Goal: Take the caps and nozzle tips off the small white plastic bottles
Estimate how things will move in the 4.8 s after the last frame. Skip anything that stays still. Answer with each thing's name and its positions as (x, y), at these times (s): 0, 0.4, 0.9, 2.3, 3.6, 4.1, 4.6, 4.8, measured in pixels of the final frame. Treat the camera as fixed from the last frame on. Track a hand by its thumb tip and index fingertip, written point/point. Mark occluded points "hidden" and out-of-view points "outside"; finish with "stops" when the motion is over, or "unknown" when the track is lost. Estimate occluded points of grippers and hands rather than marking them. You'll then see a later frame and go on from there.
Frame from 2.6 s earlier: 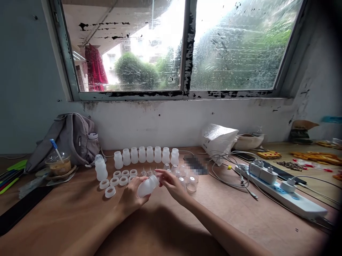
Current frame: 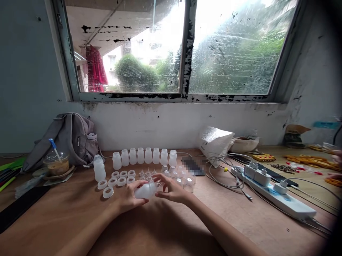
white plastic bottle: (143, 192) (143, 192) (145, 195) (141, 188) (145, 183) (146, 187) (146, 185) (130, 165)
white screw ring with clear nozzle tip: (153, 188) (153, 188) (154, 191) (152, 183) (149, 174) (146, 176) (145, 173) (128, 154)
clear dome cap: hidden hidden hidden (158, 181) (151, 169) (146, 172) (145, 168) (127, 150)
left hand: (146, 201)/(148, 183) (144, 198)/(147, 184) (143, 199)/(149, 187) (143, 193)/(144, 180) (143, 187)/(144, 174) (149, 194)/(144, 180) (146, 168)/(146, 164) (130, 150)/(128, 149)
right hand: (156, 194)/(153, 180) (152, 194)/(152, 188) (152, 187)/(158, 199) (163, 179)/(161, 179) (158, 177)/(153, 172) (157, 180)/(151, 176) (159, 181)/(153, 178) (159, 182)/(153, 179)

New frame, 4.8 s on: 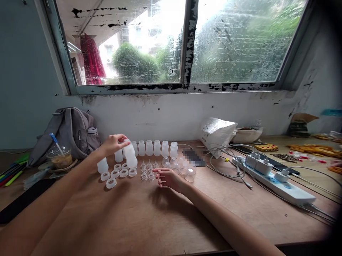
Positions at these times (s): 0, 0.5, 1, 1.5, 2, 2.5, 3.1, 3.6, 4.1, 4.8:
white plastic bottle: (131, 158) (110, 157) stops
white screw ring with clear nozzle tip: (128, 147) (109, 148) stops
clear dome cap: (127, 143) (108, 146) stops
white screw ring: (133, 173) (133, 173) (133, 173) (133, 173) (139, 174) (144, 188) (145, 186) (147, 186) (150, 183) (146, 181)
clear nozzle tip: (151, 176) (151, 176) (151, 176) (151, 176) (149, 182) (144, 188) (146, 184) (148, 184) (151, 182) (148, 182)
left hand: (131, 143)/(129, 142) (111, 145)/(108, 144) (112, 146)/(109, 145) (133, 169)/(131, 167) (139, 177)/(139, 175) (145, 193)/(147, 183) (143, 180)/(145, 184) (144, 178)/(147, 177) (147, 186)/(152, 178) (145, 181)/(147, 178)
right hand: (160, 173)/(154, 170) (159, 175)/(153, 173) (159, 175)/(154, 174) (157, 176)/(155, 176) (152, 192)/(145, 185) (157, 184)/(157, 187) (155, 191)/(148, 180) (150, 184)/(149, 182) (155, 183)/(155, 181) (151, 183)/(149, 179)

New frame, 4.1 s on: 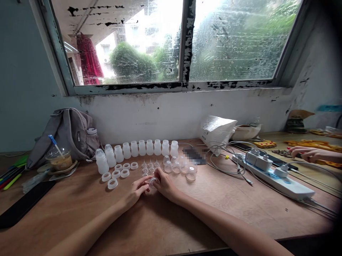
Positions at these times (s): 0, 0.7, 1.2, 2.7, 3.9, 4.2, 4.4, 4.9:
white plastic bottle: (119, 154) (119, 154) (119, 154) (122, 152) (142, 176) (142, 175) (141, 176) (142, 178)
white screw ring: (152, 182) (148, 181) (147, 183) (149, 175) (153, 171) (152, 171) (153, 172) (154, 175)
clear nozzle tip: (153, 181) (150, 181) (150, 182) (154, 175) (158, 169) (158, 169) (159, 170) (158, 174)
left hand: (149, 185)/(153, 177) (146, 180)/(149, 177) (146, 182)/(151, 177) (123, 150)/(122, 150) (144, 180)/(143, 168) (144, 180)/(143, 167) (143, 181)/(144, 168) (144, 183)/(145, 169)
right hand: (157, 182)/(157, 179) (153, 182)/(151, 178) (153, 184)/(153, 184) (157, 175)/(158, 179) (162, 169)/(160, 171) (162, 169)/(160, 170) (161, 169)/(163, 176) (160, 170)/(162, 176)

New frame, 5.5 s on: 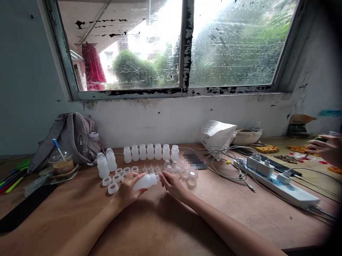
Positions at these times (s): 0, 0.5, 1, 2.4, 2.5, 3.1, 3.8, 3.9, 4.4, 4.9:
white plastic bottle: (143, 183) (144, 189) (144, 189) (142, 184) (141, 185) (148, 187) (147, 189) (147, 189) (137, 164) (121, 159)
white screw ring: (153, 180) (155, 184) (155, 185) (153, 177) (153, 178) (154, 176) (148, 176) (147, 176) (135, 153) (119, 150)
clear nozzle tip: (158, 178) (159, 183) (160, 183) (158, 176) (158, 176) (157, 171) (148, 171) (147, 171) (134, 148) hidden
clear dome cap: (169, 172) (169, 172) (169, 172) (159, 176) (159, 176) (157, 171) (148, 171) (147, 172) (134, 148) (119, 147)
left hand: (146, 188)/(146, 174) (148, 194)/(149, 179) (147, 195)/(148, 180) (145, 182)/(144, 180) (145, 182)/(144, 182) (151, 187)/(152, 182) unknown
right hand: (161, 175)/(161, 182) (155, 187)/(153, 179) (171, 170)/(166, 162) (163, 174)/(159, 172) (162, 174)/(159, 172) (163, 168)/(158, 164) (156, 184)/(154, 170) (157, 181)/(155, 171) (156, 181)/(154, 177) (155, 182)/(154, 179)

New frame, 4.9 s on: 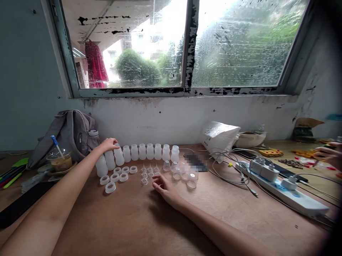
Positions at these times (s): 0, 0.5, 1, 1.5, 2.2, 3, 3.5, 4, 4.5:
white screw ring: (110, 188) (110, 188) (110, 188) (111, 187) (143, 176) (143, 189) stops
clear nozzle tip: (144, 181) (144, 181) (144, 181) (144, 181) (143, 190) stops
left hand: (119, 147)/(118, 144) (119, 148)/(118, 144) (122, 147)/(121, 142) (116, 192)/(112, 192) (140, 181)/(144, 179) (140, 192)/(145, 192) (140, 187)/(144, 186) stops
right hand: (153, 183)/(152, 180) (153, 183)/(152, 181) (153, 183)/(152, 181) (149, 193)/(145, 190) (150, 196)/(142, 192) (155, 185)/(149, 185) (154, 189)/(147, 188) (154, 191)/(146, 191) (152, 194)/(147, 190)

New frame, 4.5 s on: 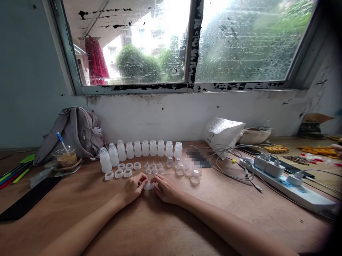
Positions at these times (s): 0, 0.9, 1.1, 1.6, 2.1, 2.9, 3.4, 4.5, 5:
white screw ring: (149, 186) (154, 188) (154, 187) (156, 183) (143, 180) (149, 177) stops
clear nozzle tip: (149, 183) (156, 186) (156, 186) (157, 182) (146, 179) (153, 178) stops
white plastic bottle: (130, 150) (130, 150) (130, 150) (130, 150) (130, 150) (130, 150) hidden (143, 178) (143, 180)
left hand: (147, 181)/(148, 182) (148, 194)/(153, 186) (147, 195)/(153, 186) (154, 191)/(154, 185) (143, 179)/(144, 177) (139, 167)/(140, 163) unknown
right hand: (157, 189)/(151, 185) (159, 185)/(158, 182) (159, 184)/(159, 182) (158, 183)/(159, 181) (154, 181)/(152, 177) (154, 178)/(156, 180) (154, 178)/(157, 180) (159, 173)/(159, 174) (157, 174)/(158, 175)

